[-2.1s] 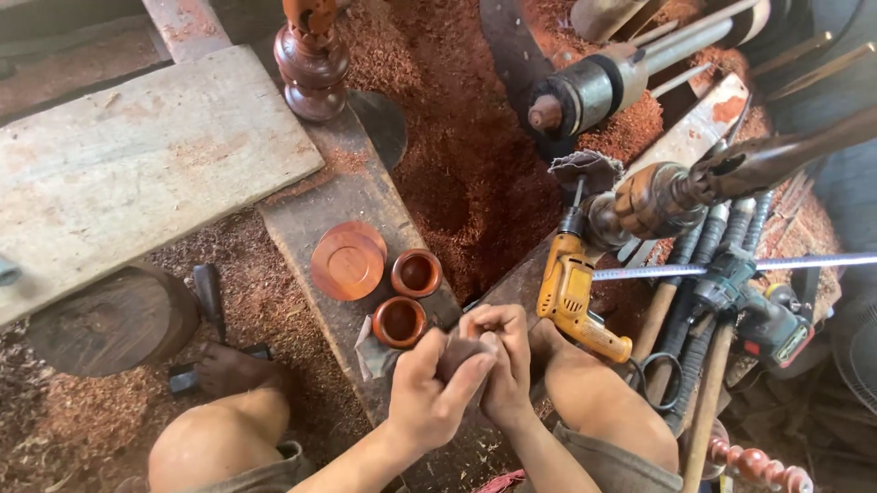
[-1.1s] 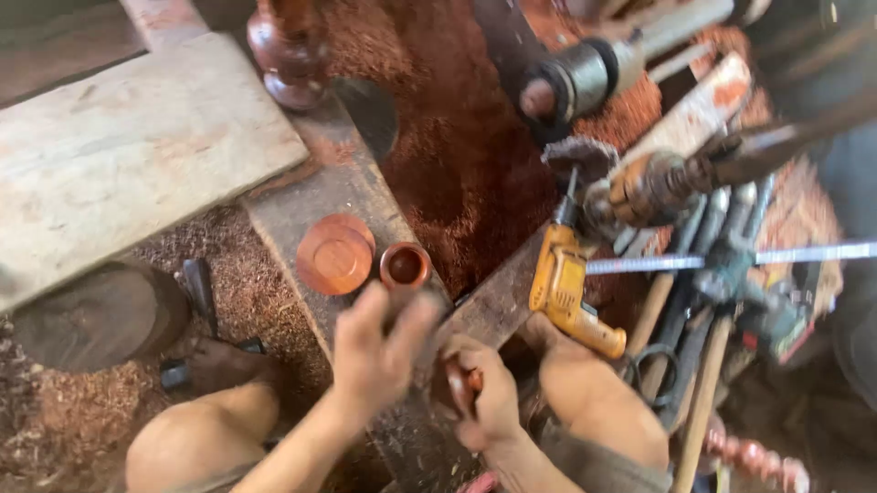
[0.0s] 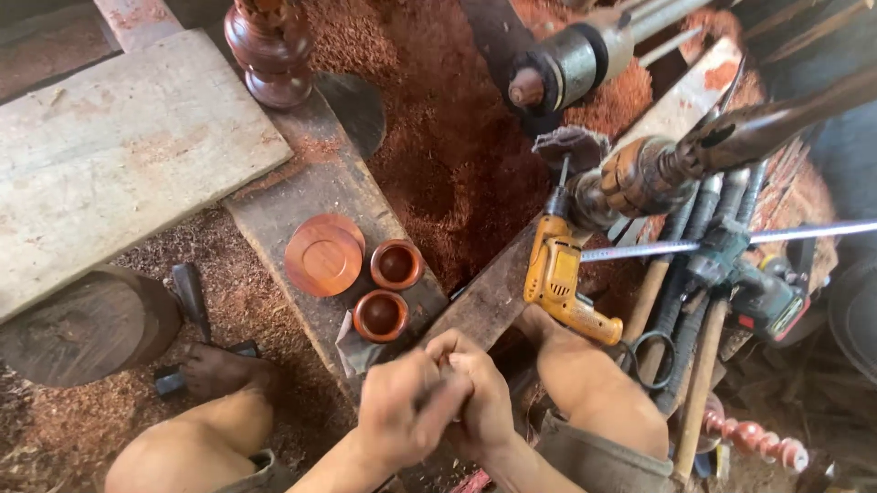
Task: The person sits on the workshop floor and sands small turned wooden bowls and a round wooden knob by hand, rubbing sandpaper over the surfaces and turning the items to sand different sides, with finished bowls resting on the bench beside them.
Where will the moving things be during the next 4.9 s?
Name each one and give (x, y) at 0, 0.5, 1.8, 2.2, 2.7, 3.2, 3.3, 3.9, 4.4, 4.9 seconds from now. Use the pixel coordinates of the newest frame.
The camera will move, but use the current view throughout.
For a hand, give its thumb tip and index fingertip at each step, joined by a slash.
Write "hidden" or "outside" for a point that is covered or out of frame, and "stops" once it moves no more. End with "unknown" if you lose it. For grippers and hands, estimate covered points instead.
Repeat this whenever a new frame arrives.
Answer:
round wooden lid with knob: (459, 363) (460, 367) (464, 377) (461, 376) (458, 376) (472, 412) (466, 415) (462, 397) (455, 418) (576, 458)
folded brown sandpaper: (438, 388) (455, 398) (428, 388) (436, 376) (454, 405) (445, 398) (431, 380) (468, 451) (438, 425) (432, 393)
left hand: (466, 383)/(439, 388) (462, 386)/(447, 388) (434, 371)/(424, 381) (466, 381)/(442, 390) (466, 387)/(441, 396) (460, 377)/(436, 397) (454, 361)/(433, 379) (490, 450)/(460, 437) (458, 415)/(437, 421) (451, 393)/(446, 395)
right hand: (457, 360)/(441, 364) (456, 354)/(451, 349) (466, 356)/(454, 354) (450, 357)/(447, 354) (457, 365)/(450, 364) (471, 370)/(466, 368) (469, 385)/(465, 374) (475, 371)/(455, 371) (460, 389)/(448, 384) (563, 449)/(578, 440)

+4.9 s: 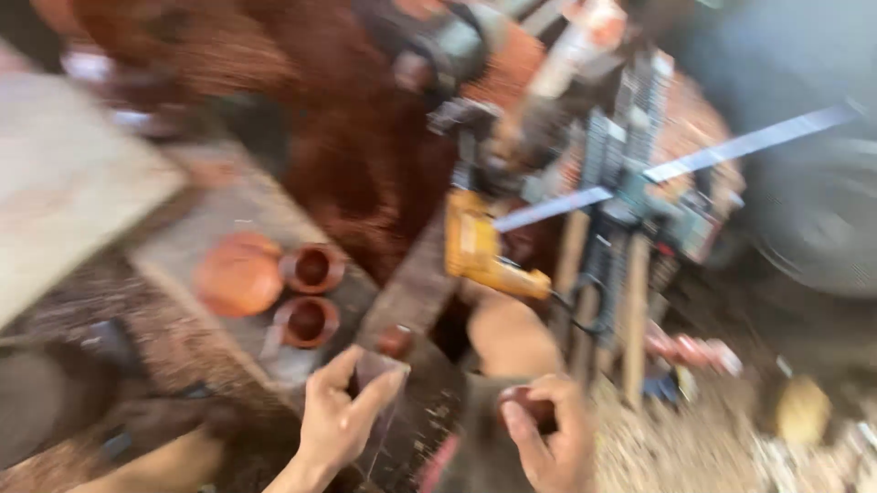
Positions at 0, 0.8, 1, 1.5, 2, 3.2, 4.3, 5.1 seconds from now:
round wooden lid with knob: (526, 409) (565, 431) (568, 433) (569, 424) (570, 429) (588, 477) outside outside
folded brown sandpaper: (380, 378) (520, 435) (550, 408) (547, 402) (558, 402) (503, 466) (529, 479) outside
left hand: (397, 373)/(395, 377) (546, 428)/(524, 419) (556, 417)/(540, 395) (559, 403)/(540, 392) (566, 407)/(548, 387) (513, 465)/(508, 459) outside/(517, 472) outside/(520, 472)
right hand: (513, 403)/(525, 393) (558, 443)/(576, 425) (558, 442)/(572, 421) (546, 446)/(574, 426) (559, 451)/(577, 421) (585, 483)/(602, 470) outside outside

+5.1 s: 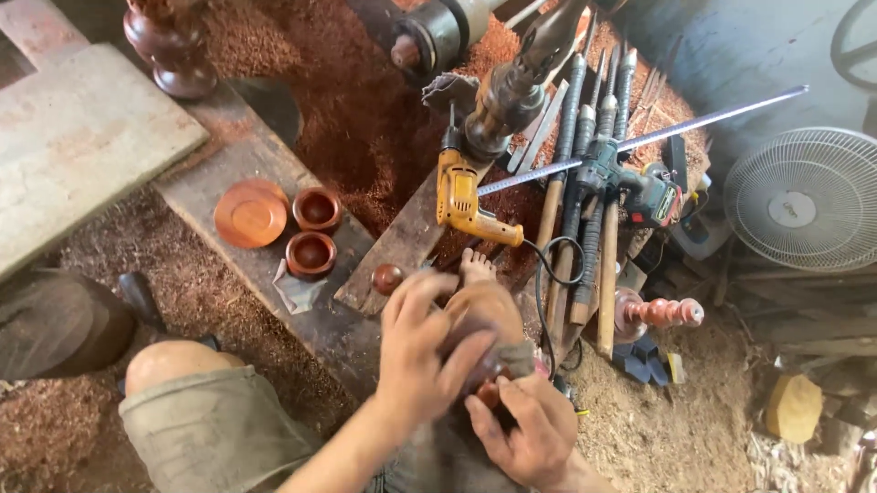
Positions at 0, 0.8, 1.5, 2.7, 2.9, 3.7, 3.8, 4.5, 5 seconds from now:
round wooden lid with knob: (486, 386) (493, 392) (490, 397) (492, 395) (501, 385) (499, 390) (497, 392) (507, 408) (504, 409)
folded brown sandpaper: (469, 342) (465, 376) (471, 380) (470, 400) (496, 333) (470, 391) (470, 389) (492, 380) (512, 366)
left hand: (478, 352)/(459, 322) (476, 378)/(456, 348) (480, 379)/(461, 363) (491, 387)/(464, 377) (506, 351)/(491, 315) (487, 374)/(465, 350) (483, 382)/(456, 374) (500, 375)/(481, 354) (523, 383)/(507, 360)
right hand: (473, 404)/(500, 388) (479, 402)/(504, 386) (472, 421)/(494, 391) (475, 421)/(505, 396) (483, 414)/(514, 383) (499, 420)/(501, 393) (501, 426)/(502, 400) (489, 428)/(519, 407) (487, 424)/(518, 403)

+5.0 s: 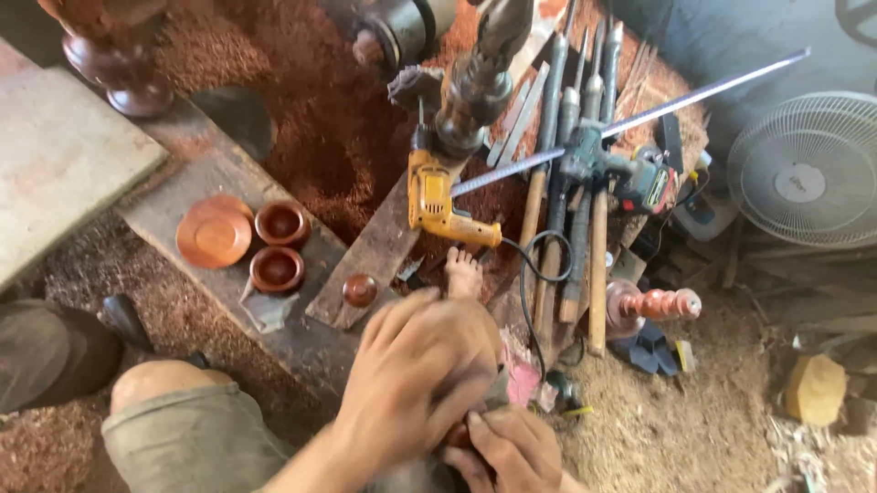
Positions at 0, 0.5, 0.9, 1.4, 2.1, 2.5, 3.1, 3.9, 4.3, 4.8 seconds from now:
round wooden lid with knob: (462, 429) (460, 427) (468, 427) (470, 426) (474, 429) (474, 432) (472, 430) (469, 428) (457, 430) (427, 429)
folded brown sandpaper: (466, 383) (418, 435) (394, 382) (476, 378) (460, 377) (464, 377) (451, 414) (419, 383) (388, 455) (350, 425)
left hand: (478, 400)/(461, 377) (449, 422)/(421, 403) (426, 383)/(413, 364) (480, 395)/(461, 370) (466, 399)/(447, 373) (470, 389)/(448, 375) (469, 421)/(443, 409) (443, 400)/(427, 382) (408, 448)/(382, 439) (366, 438)/(378, 413)
right hand: (446, 445)/(474, 422) (447, 454)/(472, 427) (468, 450)/(479, 419) (460, 447)/(472, 433) (455, 445)/(476, 441) (446, 459)/(470, 449) (455, 461)/(466, 442) (467, 467)/(486, 431) (450, 452)/(482, 396) (424, 438)/(435, 396)

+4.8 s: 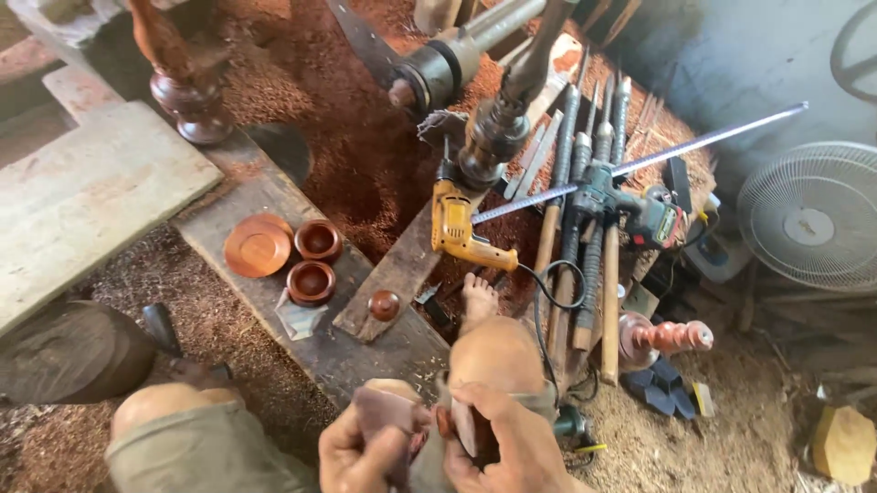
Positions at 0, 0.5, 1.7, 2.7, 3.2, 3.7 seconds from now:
round wooden lid with knob: (459, 425) (444, 410) (521, 411) (449, 369) (435, 376) (273, 310)
folded brown sandpaper: (385, 416) (403, 388) (432, 333) (396, 311) (377, 333) hidden
pale grey sandpaper sheet: (300, 319) (300, 319) (300, 319) (300, 319) (300, 319) (272, 301)
left hand: (399, 430)/(411, 408) (429, 381)/(419, 372) (454, 346)/(420, 362) (416, 309)/(418, 318) (404, 343)/(438, 339) (253, 290)/(287, 281)
right hand: (454, 435)/(470, 392) (443, 447)/(444, 382) (444, 285)/(448, 284) (442, 397)/(450, 345) (431, 416)/(450, 348) (274, 335)/(270, 279)

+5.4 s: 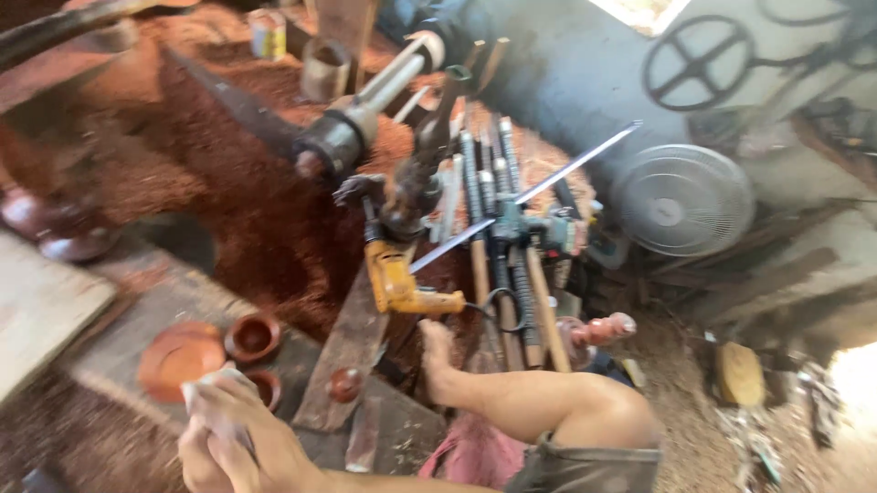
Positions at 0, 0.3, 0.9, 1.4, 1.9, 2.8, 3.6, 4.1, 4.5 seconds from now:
round wooden lid with knob: hidden (246, 436) (226, 453) (225, 450) (224, 448) (283, 429) (290, 447) (306, 434) (322, 420)
pale grey sandpaper sheet: (212, 389) (387, 348) (281, 389) (246, 387) (361, 348) (305, 424) (306, 430) (334, 416) (330, 420)
right hand: (421, 465)/(423, 439) (396, 404)/(391, 375) (293, 479)/(280, 420) (250, 483)/(232, 439) outside (291, 429)/(304, 416) (303, 428)/(310, 413) (320, 398)/(314, 407) (317, 449)/(323, 430)

